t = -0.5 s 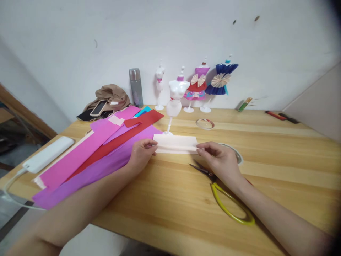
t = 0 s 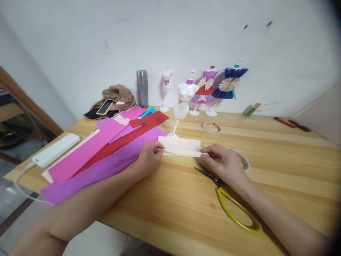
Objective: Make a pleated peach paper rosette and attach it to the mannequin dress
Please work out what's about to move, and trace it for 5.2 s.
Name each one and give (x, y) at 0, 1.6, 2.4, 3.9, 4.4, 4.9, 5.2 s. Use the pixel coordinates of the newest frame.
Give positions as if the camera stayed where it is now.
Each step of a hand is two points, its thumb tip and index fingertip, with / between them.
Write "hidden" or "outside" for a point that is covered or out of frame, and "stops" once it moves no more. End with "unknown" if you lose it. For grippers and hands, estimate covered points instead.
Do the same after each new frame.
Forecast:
peach paper rectangle: (180, 146) (185, 140) (169, 143) (155, 161) (134, 145) (133, 147) (135, 130)
small magenta paper scrap: hidden (107, 126) (107, 126) (128, 116) (124, 118) (139, 122) hidden
wide purple crepe paper sheet: (124, 132) (124, 132) (124, 132) (124, 132) (124, 132) (124, 132) (126, 120)
left hand: (161, 151)/(164, 151) (160, 138)/(155, 124) (165, 141)/(173, 143) (123, 111)/(123, 121) (124, 118)/(127, 120) (142, 122)/(137, 125) (129, 114)/(125, 118)
right hand: (202, 154)/(200, 153) (194, 136)/(199, 138) (174, 151)/(175, 148) (160, 149)/(164, 150) (148, 140)/(150, 137) (151, 143)/(151, 139) (147, 129)/(148, 128)

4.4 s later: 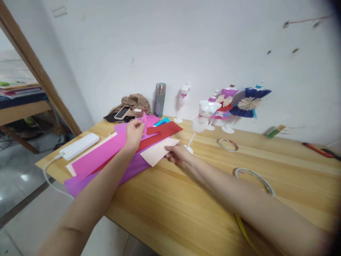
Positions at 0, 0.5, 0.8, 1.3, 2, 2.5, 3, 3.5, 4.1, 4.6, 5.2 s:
peach paper rectangle: (159, 151) (160, 153) (161, 137) (156, 135) (153, 139) stops
small magenta paper scrap: (144, 124) (155, 129) hidden hidden hidden (173, 157) (176, 180) (178, 179) (178, 179) (177, 183) (179, 169)
irregular peach paper offcut: (137, 125) (137, 125) hidden hidden hidden hidden (142, 130) (144, 128) (172, 156) (186, 160) (186, 160)
wide purple crepe paper sheet: (121, 129) (121, 129) (143, 125) (138, 125) (142, 132) (142, 139) stops
left hand: (144, 124)/(145, 126) (158, 130)/(153, 131) (146, 120)/(143, 124) (143, 114)/(141, 118) (157, 123)/(150, 125) (160, 141)/(160, 142) (137, 139)/(137, 136) (140, 130)/(141, 131) (181, 153)/(180, 156) (167, 151)/(166, 154) (137, 129)/(137, 130)
right hand: (163, 148)/(165, 145) (166, 152)/(167, 148) (163, 137)/(164, 136) (160, 134)/(161, 135) (163, 145)/(162, 143) (171, 158)/(173, 159) (178, 177)/(180, 179) (179, 178)/(181, 180) (179, 178)/(178, 181) (184, 185)/(175, 189) (180, 171)/(171, 168)

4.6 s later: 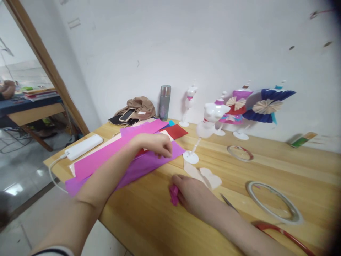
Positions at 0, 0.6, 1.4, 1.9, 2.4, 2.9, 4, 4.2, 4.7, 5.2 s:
small magenta paper scrap: (174, 194) (176, 179) (150, 180) stops
wide purple crepe paper sheet: (127, 132) (127, 132) (136, 137) (150, 136) (178, 198) (180, 203) (182, 214) stops
long magenta paper strip: (115, 148) (108, 149) (121, 130) (118, 130) (110, 150) (120, 148) (104, 151) (101, 151) (92, 155) (92, 150)
long red paper strip: (141, 152) (141, 152) (141, 152) (141, 152) (141, 152) (141, 152) (153, 123) (151, 120) (146, 113) (146, 112)
long purple paper strip: (136, 169) (136, 169) (136, 169) (136, 169) (136, 169) (136, 169) (136, 169) (131, 166) (127, 165) hidden
long peach paper strip: (99, 146) (99, 146) (99, 146) (99, 146) (99, 146) (99, 146) (107, 142) (105, 143) (96, 147) (76, 170)
small red paper scrap: (156, 138) (156, 138) (156, 138) (156, 138) (156, 138) (156, 138) (149, 124) (146, 121) (137, 114) (139, 111)
left hand: (168, 157)/(167, 160) (139, 132)/(139, 133) (130, 119)/(131, 122) (128, 117)/(129, 120) (148, 131)/(148, 130) (160, 146)/(156, 140) (146, 125)/(146, 125) (145, 123)/(145, 123) (138, 116)/(141, 117) (141, 115)/(143, 115)
right hand: (186, 196)/(175, 199) (181, 179)/(172, 176) (146, 151)/(143, 155) (170, 131)/(166, 127) (191, 167)/(194, 173) (199, 174)/(199, 176) (174, 174)/(172, 172) (168, 164)/(163, 163) (159, 149)/(157, 151) unknown

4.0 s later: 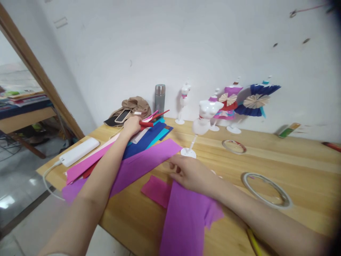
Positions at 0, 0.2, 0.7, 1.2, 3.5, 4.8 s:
wide purple crepe paper sheet: (188, 217) (188, 217) (188, 217) (188, 217) (188, 217) (176, 156)
long magenta paper strip: (101, 154) (98, 155) (89, 160) (88, 155) (102, 155) (98, 160)
long red paper strip: (149, 123) (147, 121) (142, 113) (142, 113) (130, 153) (137, 152)
long purple paper strip: (132, 169) (131, 168) (127, 168) hidden (127, 177) (127, 177)
long peach paper strip: (104, 146) (102, 146) (92, 151) (71, 177) (99, 148) (111, 148)
small red paper scrap: (146, 124) (144, 122) (138, 115) (141, 113) hidden hidden
small peach paper piece: (140, 136) (140, 136) (140, 136) (140, 136) (154, 130) (153, 153)
left hand: (143, 126)/(142, 125) (142, 123)/(141, 123) (134, 117)/(137, 117) (137, 115)/(139, 115) (140, 130)/(139, 128) (171, 119)/(175, 130)
right hand: (173, 172)/(172, 171) (167, 163)/(162, 163) (157, 149)/(155, 150) unknown

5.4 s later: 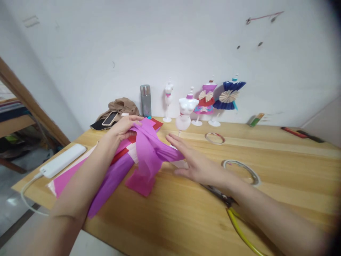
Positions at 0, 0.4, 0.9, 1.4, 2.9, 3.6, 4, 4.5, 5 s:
wide purple crepe paper sheet: (152, 148) (171, 168) (173, 175) (172, 150) (191, 135) (187, 138) (179, 138) (178, 141) (178, 142)
left hand: (145, 126)/(146, 120) (153, 125)/(151, 129) (171, 154)/(174, 155) (164, 128)/(164, 125) (162, 112)/(156, 116) (156, 108)/(149, 112) (153, 111)/(150, 113) (153, 114)/(149, 115) (150, 121)/(150, 119)
right hand: (172, 168)/(164, 137) (184, 141)/(187, 146) (190, 139)/(185, 136) (193, 143)/(194, 143) (230, 115)/(235, 117) (224, 118)/(228, 121) (216, 125)/(219, 126) (212, 126)/(217, 130) (205, 137)/(208, 138)

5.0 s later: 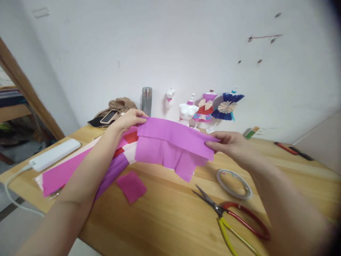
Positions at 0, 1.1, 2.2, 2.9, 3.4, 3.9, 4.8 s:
wide purple crepe paper sheet: (175, 146) (174, 148) (173, 148) (175, 139) (178, 132) (188, 172) (162, 147)
left hand: (149, 122)/(149, 120) (150, 121)/(149, 115) (150, 123)/(148, 123) (146, 113)/(145, 114) (145, 108)/(142, 111) (187, 153)/(196, 123) (141, 113)/(144, 113)
right hand: (202, 143)/(205, 145) (208, 133)/(214, 129) (198, 137)/(200, 135) (204, 138)/(207, 132) (211, 130)/(216, 128) (200, 134)/(200, 138) (193, 145)/(197, 149)

